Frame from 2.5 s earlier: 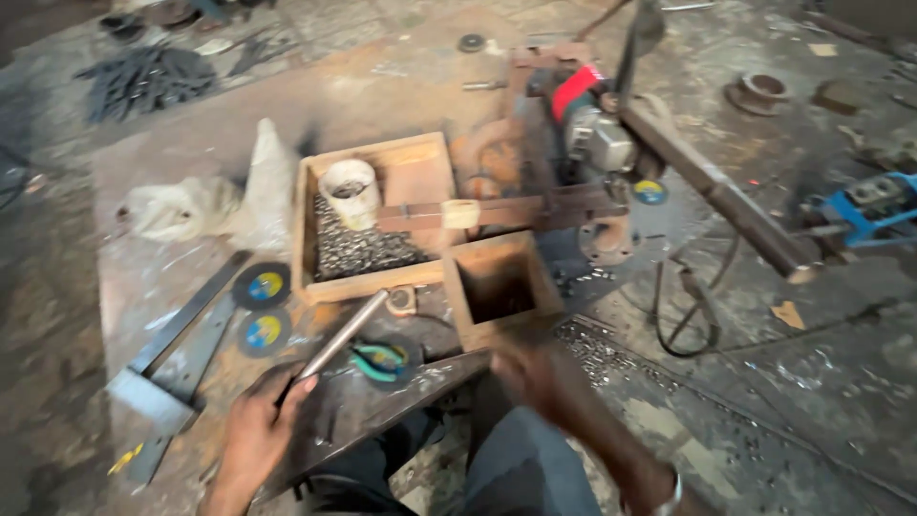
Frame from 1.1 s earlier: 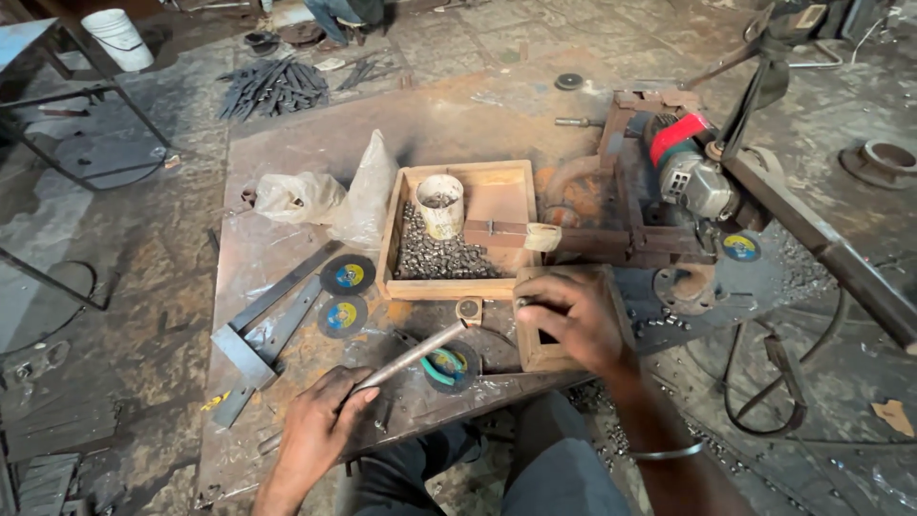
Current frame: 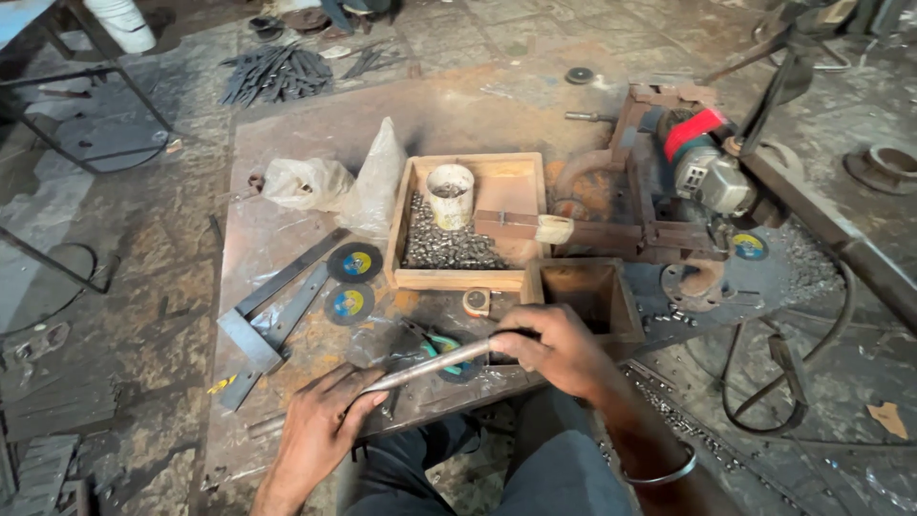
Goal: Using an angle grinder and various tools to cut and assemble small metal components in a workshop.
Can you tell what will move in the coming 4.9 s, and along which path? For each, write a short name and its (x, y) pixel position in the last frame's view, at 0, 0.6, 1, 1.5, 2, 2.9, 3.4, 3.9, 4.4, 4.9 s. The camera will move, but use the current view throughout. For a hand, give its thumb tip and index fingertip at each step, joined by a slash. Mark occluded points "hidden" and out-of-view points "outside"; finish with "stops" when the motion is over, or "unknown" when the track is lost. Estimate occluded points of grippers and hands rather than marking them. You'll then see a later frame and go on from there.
silver metal tube: (378, 387) (475, 307) (572, 236) (593, 224) stops
left hand: (384, 398)/(380, 371) (454, 321)/(451, 300) (579, 243)/(583, 234) (607, 232)/(604, 222) (612, 229)/(619, 224) (628, 234)/(607, 233) (630, 235)/(611, 231) (631, 233)/(608, 227) (623, 232)/(610, 222) (632, 231)/(613, 227)
right hand: (496, 342)/(501, 345) (673, 310)/(703, 278) (899, 268)/outside outside (910, 229)/outside (796, 332)/(826, 278) (793, 330)/(831, 272) (793, 333)/(829, 278) (795, 333)/(827, 282) (792, 336)/(828, 286)

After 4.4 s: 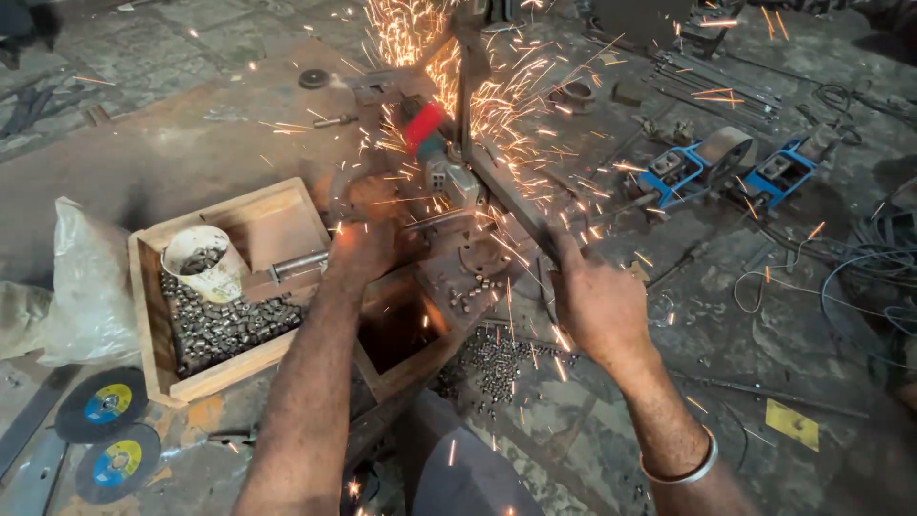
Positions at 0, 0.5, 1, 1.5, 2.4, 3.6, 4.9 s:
silver metal tube: (375, 238) (376, 238) (377, 238) (376, 240) (378, 240) (337, 307) outside
green-handled pliers: (244, 440) (244, 440) (244, 440) (244, 440) (244, 440) (244, 440) (261, 457)
left hand: (407, 235)/(392, 229) (412, 233)/(395, 234) (411, 234)/(392, 233) (412, 235)/(394, 234) (415, 233)/(404, 229) (350, 315)/(341, 295) outside
right hand: (553, 276)/(554, 227) (552, 279)/(556, 230) (550, 282)/(555, 229) (551, 283)/(555, 228) (548, 283)/(554, 233) (567, 197)/(593, 170) (278, 486)/(262, 480)

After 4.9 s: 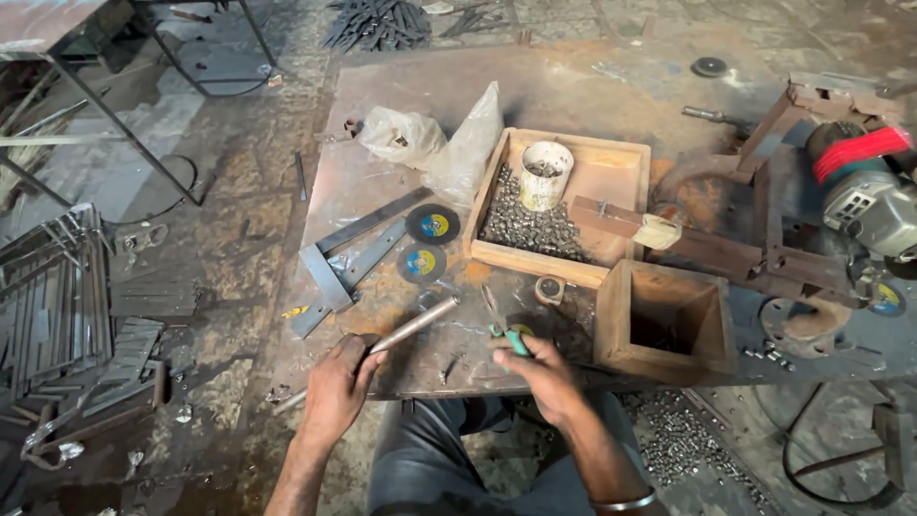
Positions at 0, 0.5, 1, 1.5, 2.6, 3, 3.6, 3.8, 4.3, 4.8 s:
silver metal tube: (371, 353) (378, 353) (364, 361) (371, 371) (379, 367) (486, 358) (775, 340) (779, 337) (594, 302) (471, 316)
green-handled pliers: (504, 328) (502, 341) (518, 328) (630, 309) (506, 320) (505, 329) (496, 326) stops
left hand: (382, 356)/(372, 344) (391, 356)/(381, 344) (377, 362)/(378, 358) (382, 377)/(381, 366) (373, 380)/(371, 368) (488, 366)/(485, 349) (812, 319)/(824, 319) (815, 331)/(830, 335) (592, 317)/(592, 290) (469, 328)/(466, 309)
right hand: (500, 356)/(491, 343) (508, 373)/(501, 345) (530, 370)/(513, 351) (617, 334)/(617, 318) (498, 337)/(497, 330) (498, 368)/(509, 334) (478, 383)/(484, 372) (475, 391)/(483, 378) (503, 381)/(510, 354) (621, 330)/(619, 316)

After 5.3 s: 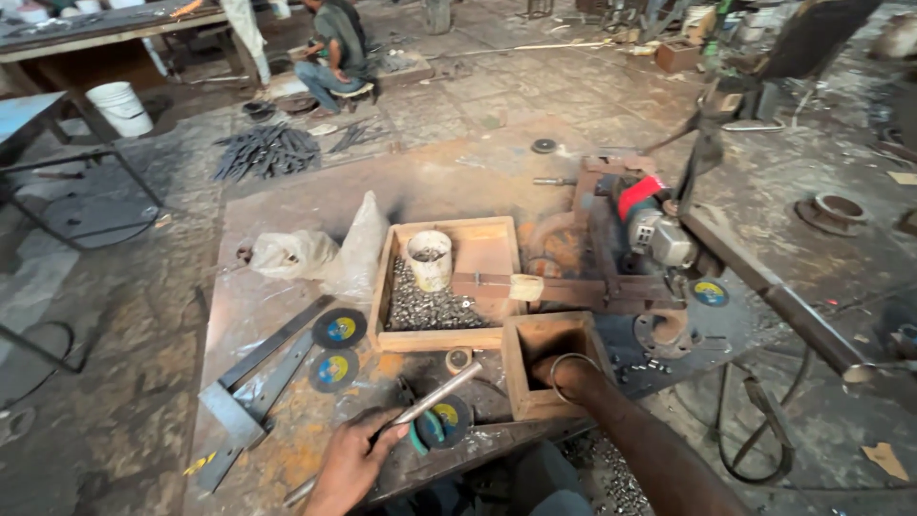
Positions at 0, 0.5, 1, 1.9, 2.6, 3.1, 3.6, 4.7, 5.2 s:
silver metal tube: (387, 431) (352, 433) (337, 439) (354, 439) (349, 448) (410, 384) (533, 292) (561, 288) (565, 287)
left hand: (404, 430)/(401, 412) (365, 439)/(363, 417) (351, 450)/(346, 423) (361, 450)/(359, 426) (363, 459)/(358, 432) (418, 393)/(418, 373) (548, 299)/(549, 295) (584, 292)/(580, 287) (602, 297)/(585, 288)
right hand: (531, 383)/(527, 372) (530, 360)/(536, 344) (453, 383)/(443, 362) (460, 386)/(448, 370) (462, 396)/(456, 393) (573, 361)/(590, 339) (784, 311)/(842, 294) (795, 290)/(845, 297) (757, 371)/(787, 308)

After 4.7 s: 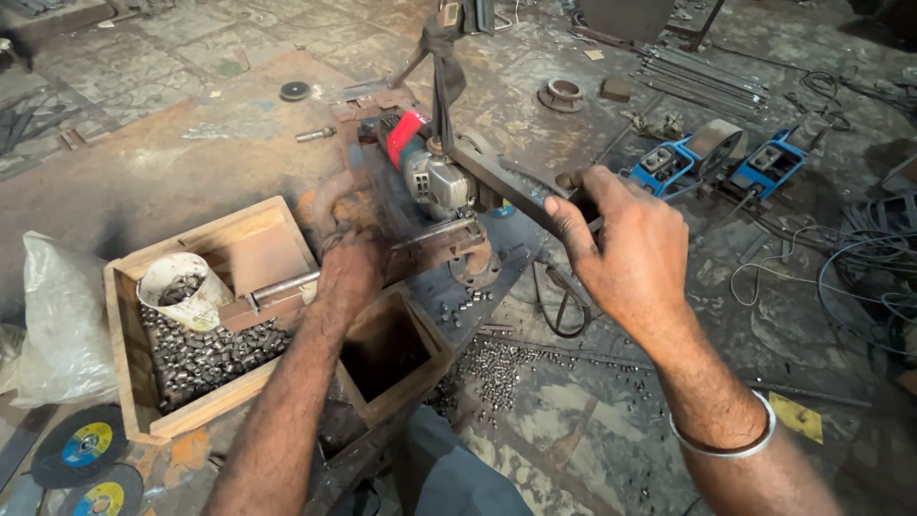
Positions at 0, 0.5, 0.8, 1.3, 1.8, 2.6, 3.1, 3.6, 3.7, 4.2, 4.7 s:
silver metal tube: (365, 259) (370, 256) (371, 255) (373, 257) (371, 254) (370, 255) (372, 254) (386, 255) (383, 256) (369, 266) outside
red and grey angle grinder with lever handle: (430, 169) (430, 175) (432, 177) (431, 173) (431, 172) (430, 172) (432, 171) (423, 181) (423, 182) (419, 181) (411, 178)
left hand: (389, 254)/(385, 251) (408, 252)/(390, 249) (406, 250)/(385, 254) (406, 249)/(387, 252) (404, 245)/(384, 241) (411, 242)/(392, 239) (401, 243)/(392, 240) (388, 251)/(382, 248) (402, 254)/(391, 246) (377, 271)/(379, 253) outside/(153, 494)
right hand: (547, 203)/(582, 194) (546, 278)/(549, 212) (553, 287)/(549, 217) (542, 277)/(552, 229) (544, 279)/(552, 229) (540, 282)/(550, 235) (542, 279)/(552, 234) (545, 241)/(567, 203) (546, 217)/(575, 180) (544, 187)/(573, 167) (466, 365)/(466, 356)

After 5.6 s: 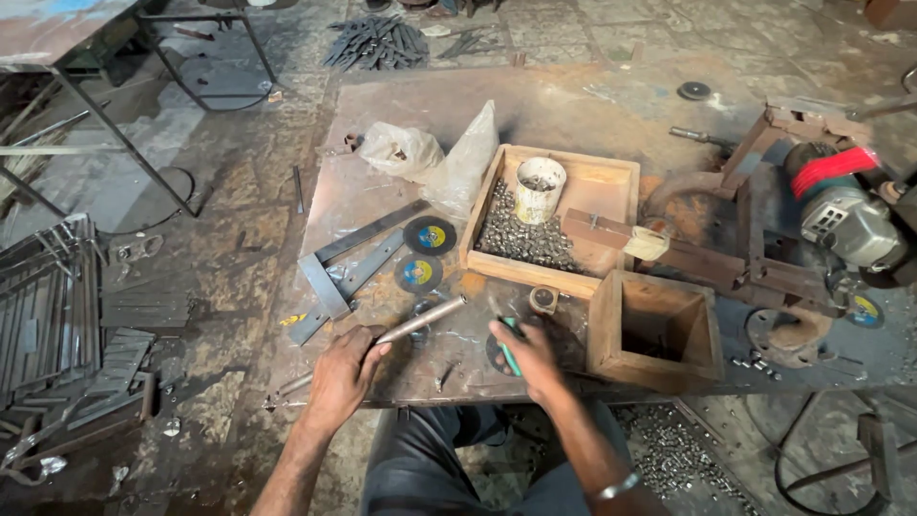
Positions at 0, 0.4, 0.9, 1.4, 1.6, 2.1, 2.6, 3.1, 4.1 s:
silver metal tube: (371, 347) (377, 350) (380, 353) (376, 357) (372, 361) (354, 367) (361, 371) (388, 365) (420, 357)
green-handled pliers: (506, 334) (511, 341) (505, 341) (505, 345) (503, 344) (526, 329) (509, 315) (490, 331) (495, 332)
left hand: (386, 347)/(379, 335) (396, 351)/(380, 345) (400, 353)/(382, 350) (395, 357)/(382, 346) (393, 357)/(385, 348) (377, 362)/(367, 353) (381, 368)/(370, 360) (403, 366)/(391, 356) (425, 365)/(415, 347)
right hand: (496, 327)/(494, 335) (511, 371)/(498, 342) (513, 374)/(508, 350) (522, 373)/(508, 344) (523, 371)/(509, 344) (522, 354)/(514, 349) (502, 323)/(499, 313) (491, 353)/(505, 322) (642, 355)/(640, 347)

